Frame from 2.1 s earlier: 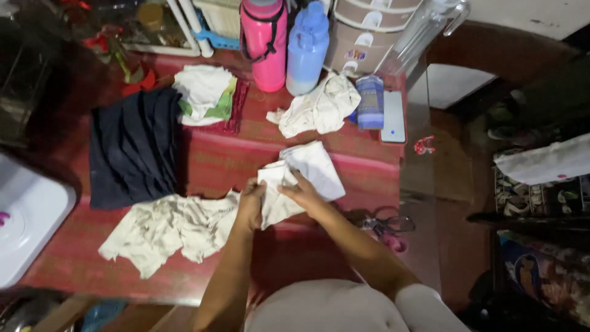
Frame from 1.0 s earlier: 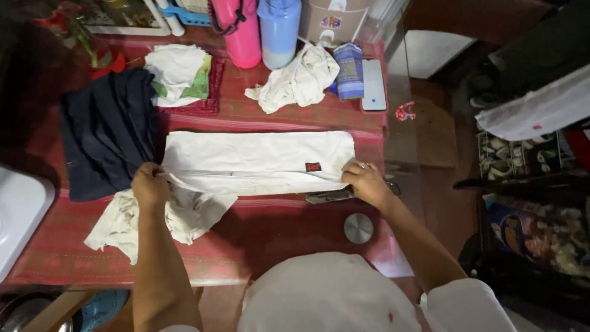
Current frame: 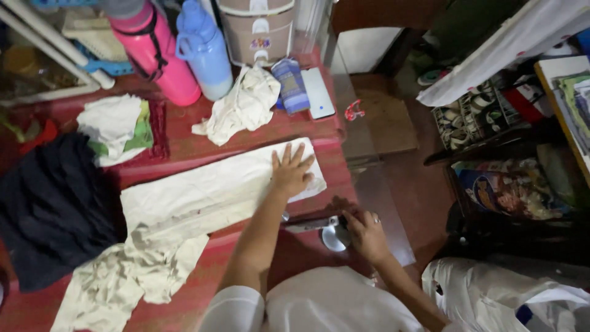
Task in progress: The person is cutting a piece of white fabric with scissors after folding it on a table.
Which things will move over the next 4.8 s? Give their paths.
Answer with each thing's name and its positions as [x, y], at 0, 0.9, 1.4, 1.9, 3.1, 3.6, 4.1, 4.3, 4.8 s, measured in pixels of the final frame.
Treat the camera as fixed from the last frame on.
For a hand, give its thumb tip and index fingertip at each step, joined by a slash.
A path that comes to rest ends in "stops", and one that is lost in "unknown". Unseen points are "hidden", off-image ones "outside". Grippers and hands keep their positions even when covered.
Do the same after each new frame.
large scissors with dark and pink handles: [330, 222] [351, 214] [361, 222] [353, 219] [334, 203] [331, 203] [325, 200] [322, 190] [319, 188]
left hand: [312, 175]/[313, 157] [300, 184]/[303, 183] [314, 171]/[310, 151] [311, 189]/[309, 175] [312, 184]/[316, 185] [310, 180]/[312, 180] [312, 180]/[313, 180] [315, 182]/[310, 185] [312, 185]/[310, 186]
right hand: [348, 225]/[342, 211] [358, 248]/[353, 225] [360, 262]/[369, 259] [352, 256]/[353, 254] [332, 230]/[335, 232] [330, 231]/[339, 237] [326, 222]/[328, 227] [319, 211]/[323, 218] [317, 214]/[326, 219]

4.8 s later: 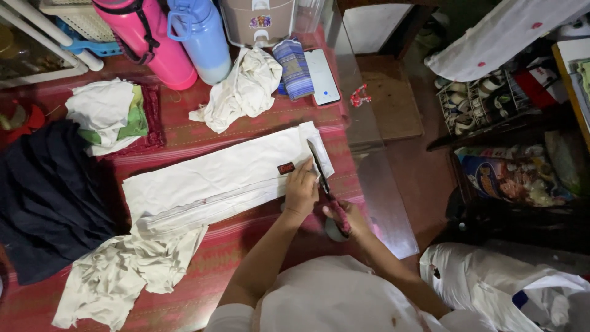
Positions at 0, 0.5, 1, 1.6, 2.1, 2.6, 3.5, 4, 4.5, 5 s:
large scissors with dark and pink handles: [326, 187] [325, 172] [324, 170] [320, 161] [321, 164] [322, 154] [370, 170] stops
left hand: [316, 177]/[314, 179] [314, 181]/[314, 180] [313, 179]/[315, 180] [314, 178]/[313, 180] [317, 177]/[313, 181] [315, 177]/[311, 180] [281, 160]/[278, 162] [276, 164]/[278, 165] [302, 164]/[303, 158] [298, 165]/[296, 161]
right hand: [321, 206]/[329, 211] [322, 189]/[324, 186] [319, 191]/[324, 191] [313, 170]/[317, 178] [313, 178]/[323, 190] [322, 162]/[319, 171] [375, 199]/[383, 191] [323, 165]/[319, 157] [312, 157]/[310, 157] [309, 156]/[304, 150]

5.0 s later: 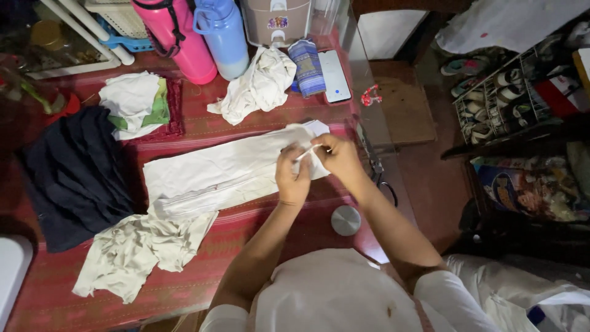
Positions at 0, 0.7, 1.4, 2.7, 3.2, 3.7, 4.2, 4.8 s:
white fabric piece with red label: [234, 173] [270, 136] [240, 175] [245, 245] [245, 238] stops
plain white fabric piece: [241, 187] [241, 187] [241, 187] [241, 187] [241, 187] [237, 176] [240, 172] [247, 125]
left hand: [306, 156]/[303, 150] [220, 186]/[226, 169] [96, 221]/[93, 206] [324, 233]/[328, 217] [333, 232]/[332, 208] [328, 203]/[328, 191] [274, 173]/[274, 156] [131, 165]/[123, 142]
right hand: [317, 148]/[312, 142] [338, 73]/[331, 61] [384, 116]/[389, 106] [332, 195]/[335, 189] [329, 193]/[331, 186] [333, 175]/[339, 160] [331, 139]/[334, 133] [359, 97]/[366, 97]

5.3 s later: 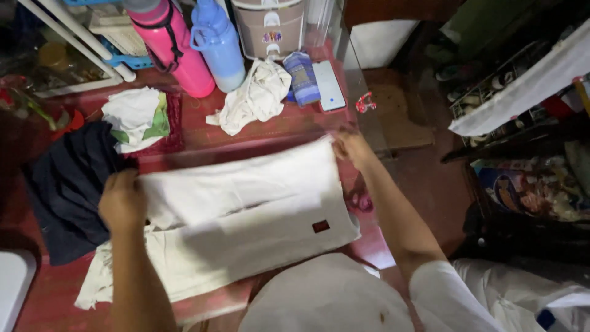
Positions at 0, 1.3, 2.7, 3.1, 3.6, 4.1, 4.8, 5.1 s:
plain white fabric piece: [238, 184] [232, 175] [227, 171] stops
large scissors with dark and pink handles: hidden [374, 194] [336, 208] [339, 214] [342, 218] [341, 215] [336, 204] [336, 196]
left hand: [134, 182]/[135, 169] [308, 179]/[311, 181] [317, 182]/[320, 180] [322, 183]/[323, 180] [324, 182]/[325, 180] [326, 180]/[326, 180] [322, 181]/[321, 185] [323, 183]/[322, 186]
right hand: [332, 133]/[335, 132] [369, 218]/[376, 218] [334, 226]/[335, 234] [338, 232]/[337, 237] [342, 238]/[340, 243] [340, 236]/[341, 238] [337, 221]/[338, 229] [334, 215]/[333, 218]

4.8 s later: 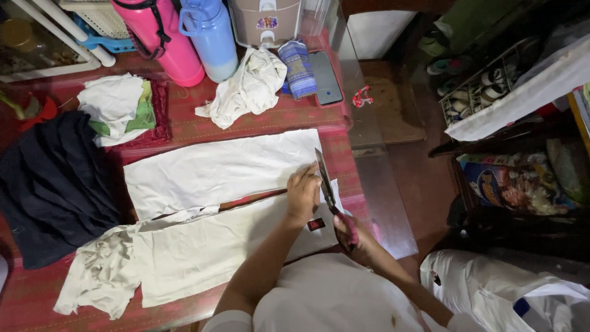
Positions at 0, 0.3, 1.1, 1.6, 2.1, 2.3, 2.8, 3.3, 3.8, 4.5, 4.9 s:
plain white fabric piece: [223, 172] [224, 173] [224, 174] [224, 173] [224, 174] [225, 174] [225, 174] [225, 174] [219, 179] [214, 179] [236, 153]
large scissors with dark and pink handles: [332, 200] [331, 192] [330, 185] [327, 175] [328, 170] [343, 161] [361, 151] [363, 162] stops
left hand: [318, 178]/[318, 182] [319, 179]/[319, 182] [320, 182]/[320, 186] [318, 181]/[319, 186] [318, 182]/[318, 186] [295, 170]/[298, 175] [278, 165]/[274, 160] [273, 160]/[268, 158] [285, 156]/[280, 152] [284, 165]/[278, 160] [230, 189]/[226, 182]
right hand: [332, 217]/[333, 225] [329, 211]/[328, 214] [327, 198]/[331, 210] [322, 184]/[332, 197] [325, 184]/[333, 183] [343, 185]/[353, 183] [356, 182]/[370, 173] [320, 166]/[320, 164] [291, 158]/[287, 148] [290, 148]/[293, 140] [300, 111]/[296, 98]

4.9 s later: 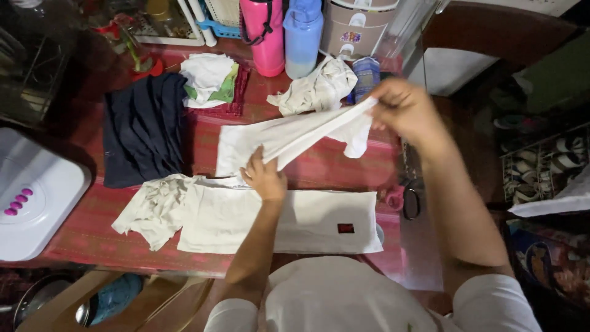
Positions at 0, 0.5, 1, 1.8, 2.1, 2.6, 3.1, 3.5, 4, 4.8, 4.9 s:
plain white fabric piece: [297, 136] [374, 126] [280, 148] [278, 219] [277, 200] [276, 183] [275, 186] [274, 187] [274, 186] [278, 181] [278, 180]
left hand: [278, 170]/[277, 162] [228, 150]/[224, 148] [158, 144]/[154, 146] [240, 222]/[235, 212] [284, 210]/[272, 182] [278, 204]/[279, 196] [348, 214]/[356, 207] [364, 217]/[364, 215] [367, 222]/[368, 210] [365, 179]/[366, 179] [365, 179]/[369, 180]
right hand: [368, 110]/[368, 97] [498, 110]/[520, 96] [409, 164]/[422, 157] [346, 239]/[348, 220] [331, 204]/[337, 180] [374, 205]/[373, 193] [374, 212]/[372, 206] [375, 210]/[374, 210] [371, 210]/[372, 207] [368, 177]/[368, 174] [369, 176]/[368, 173]

